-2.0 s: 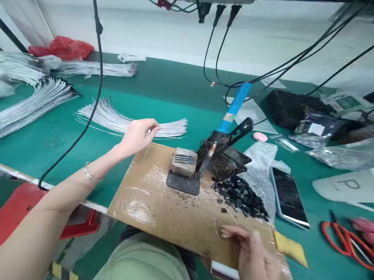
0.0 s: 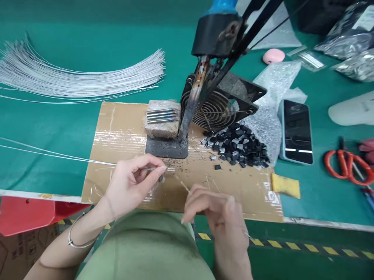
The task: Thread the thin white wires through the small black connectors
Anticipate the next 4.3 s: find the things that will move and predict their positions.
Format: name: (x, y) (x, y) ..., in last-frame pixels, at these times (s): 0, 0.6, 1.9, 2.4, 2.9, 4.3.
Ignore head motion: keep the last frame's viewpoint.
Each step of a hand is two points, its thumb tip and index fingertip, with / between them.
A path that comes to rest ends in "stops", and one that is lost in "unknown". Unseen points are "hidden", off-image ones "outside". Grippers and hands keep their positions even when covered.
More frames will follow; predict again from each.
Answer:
orange-handled scissors: (347, 166) (347, 166) (347, 166) (347, 166) (358, 163) (150, 153)
screwdriver with blue and red handle: (368, 194) (368, 194) (368, 194) outside outside (225, 157)
pair of thin white wires: (79, 159) (87, 160) hidden hidden hidden hidden
thin solder wire: (219, 198) (236, 231) outside hidden hidden (268, 186)
right hand: (225, 196)/(181, 223) (219, 207)/(169, 246) outside outside (340, 168)/(360, 178) (216, 155)/(213, 164)

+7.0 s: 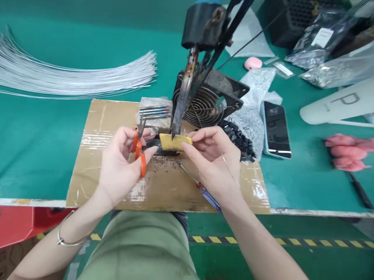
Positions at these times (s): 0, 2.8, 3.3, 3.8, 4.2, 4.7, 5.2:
orange-handled scissors: hidden hidden (136, 149) (136, 156) (140, 152) (111, 148) hidden
screwdriver with blue and red handle: (203, 189) (217, 147) (220, 143) (220, 143) (224, 142) (261, 168) (197, 186)
yellow sponge: (175, 142) (292, 177) stops
thin solder wire: (229, 170) hidden (253, 175) (257, 171) (259, 166) (287, 192) (231, 218)
dark worn soldering tip: (173, 135) hidden hidden (167, 143) (164, 141) (160, 139) (160, 139)
right hand: (184, 144)/(196, 142) (213, 136)/(210, 157) (204, 142)/(226, 151) (203, 139)/(217, 146) (209, 139)/(223, 145) (239, 162)/(248, 168) (190, 183)/(196, 186)

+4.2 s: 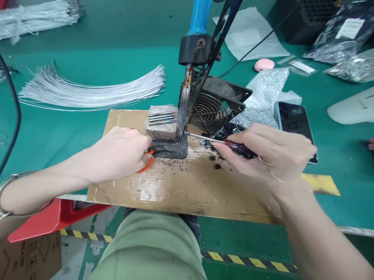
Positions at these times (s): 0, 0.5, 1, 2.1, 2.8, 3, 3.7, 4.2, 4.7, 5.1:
orange-handled scissors: (150, 154) (124, 150) hidden (112, 149) stops
screwdriver with blue and red handle: (228, 143) (272, 171) (204, 188) hidden hidden hidden hidden hidden hidden hidden
thin solder wire: (266, 167) (302, 196) (240, 222) (210, 213) (218, 181) stops
shiny metal soldering tip: hidden hidden hidden (173, 178) (191, 161) (190, 161) (187, 162) (185, 160) (184, 155) (184, 154)
left hand: (144, 151)/(137, 156) (128, 152)/(120, 154) (134, 132)/(137, 132) (163, 181)/(171, 180) (183, 185)/(183, 183) (183, 185)/(183, 183) (177, 186)/(185, 182) (177, 184)/(183, 181) (177, 181)/(182, 178) (179, 180)/(183, 177)
right hand: (214, 141)/(228, 147) (248, 165)/(258, 171) (197, 185)/(204, 188) (175, 189)/(172, 191) (185, 166)/(188, 166) (184, 165)/(188, 167) (184, 164)/(185, 165) (181, 163)/(185, 163) (177, 162)/(185, 160) (176, 158)/(184, 160)

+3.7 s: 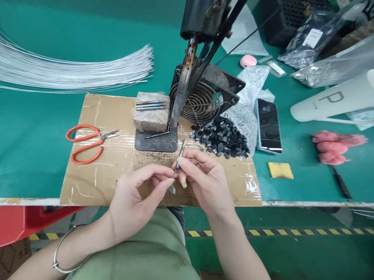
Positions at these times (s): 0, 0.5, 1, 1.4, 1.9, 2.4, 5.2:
shiny metal soldering tip: (180, 156) (178, 154) (177, 149) (177, 148) (178, 148) (172, 147) (171, 132)
left hand: (169, 181)/(177, 177) (169, 180)/(175, 177) (169, 176)/(174, 173) (171, 176)/(174, 172) (172, 176)/(175, 173) (172, 169)/(169, 170) (172, 139)/(171, 140)
right hand: (177, 159)/(178, 159) (175, 158)/(177, 158) (170, 157)/(177, 154) (169, 153)/(177, 154) (169, 154)/(178, 154) (163, 153)/(173, 151) unknown

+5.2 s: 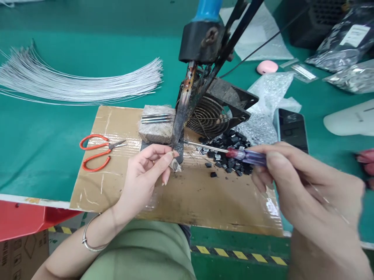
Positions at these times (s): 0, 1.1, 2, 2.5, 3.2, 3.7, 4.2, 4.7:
screwdriver with blue and red handle: hidden (230, 151) (257, 170) (296, 245) (226, 261) (248, 259) outside (337, 198)
thin solder wire: hidden (306, 186) (327, 214) outside outside outside outside (251, 229)
left hand: (175, 155)/(174, 155) (174, 155)/(172, 155) (135, 160)/(135, 149) (150, 201)/(154, 189) (179, 217)/(181, 220) (168, 201)/(172, 199) (142, 186)/(144, 183) (126, 185)/(126, 182)

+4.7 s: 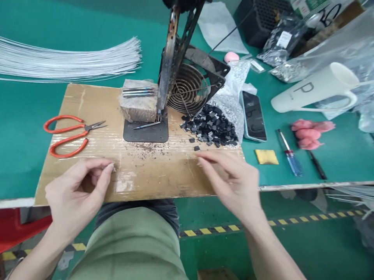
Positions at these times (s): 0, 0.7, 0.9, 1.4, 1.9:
thin solder wire: (233, 184) (212, 177) (205, 174) (198, 177) (205, 175)
left hand: (109, 170)/(109, 166) (115, 171)/(119, 167) stops
right hand: (208, 161)/(201, 157) (181, 155)/(174, 159) (180, 154)/(171, 154) (169, 155)/(161, 155) (178, 158)/(169, 158)

